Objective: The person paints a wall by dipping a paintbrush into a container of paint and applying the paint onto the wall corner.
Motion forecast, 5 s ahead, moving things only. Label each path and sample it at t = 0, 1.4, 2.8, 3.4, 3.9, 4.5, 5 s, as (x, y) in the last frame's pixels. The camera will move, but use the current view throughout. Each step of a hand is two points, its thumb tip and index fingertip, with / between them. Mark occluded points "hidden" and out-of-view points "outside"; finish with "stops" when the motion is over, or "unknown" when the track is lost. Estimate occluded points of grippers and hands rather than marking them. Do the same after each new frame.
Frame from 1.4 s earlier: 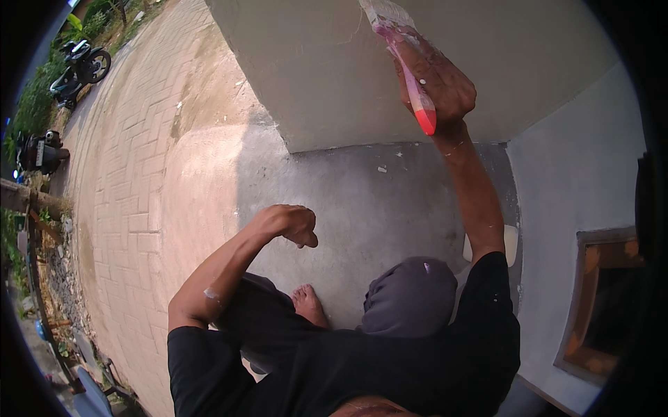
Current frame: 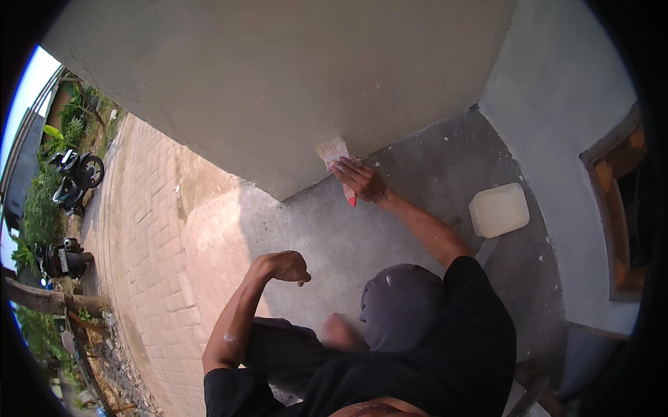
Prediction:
paintbrush with pink and red handle: (340, 169) (516, 173) (513, 202) (511, 208) (512, 207) (509, 208) (504, 208)
left hand: (304, 280)/(298, 284) (335, 257)/(327, 260) (366, 242)/(355, 246) (359, 250)/(348, 254) (347, 248)/(339, 251) stops
right hand: (343, 177)/(333, 166) (516, 166)/(519, 168) (510, 202)/(514, 205) (507, 206)/(510, 210) (508, 204)/(512, 209) (502, 204)/(506, 209) (502, 203)/(505, 205)

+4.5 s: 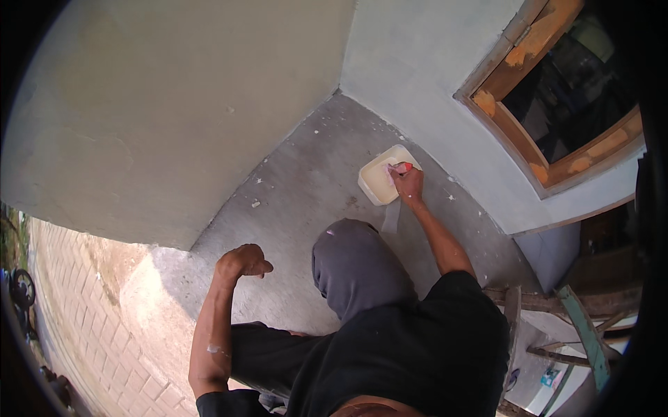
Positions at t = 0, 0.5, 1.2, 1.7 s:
paintbrush with pink and red handle: (398, 169) (392, 171) (386, 160) (398, 167)
left hand: (264, 270)/(259, 275) (262, 271)/(257, 276) (261, 269)/(260, 278) (254, 280)/(252, 288)
right hand: (389, 169)/(395, 171) (389, 168)/(393, 168) (391, 155)/(391, 154) (399, 163)/(401, 160)

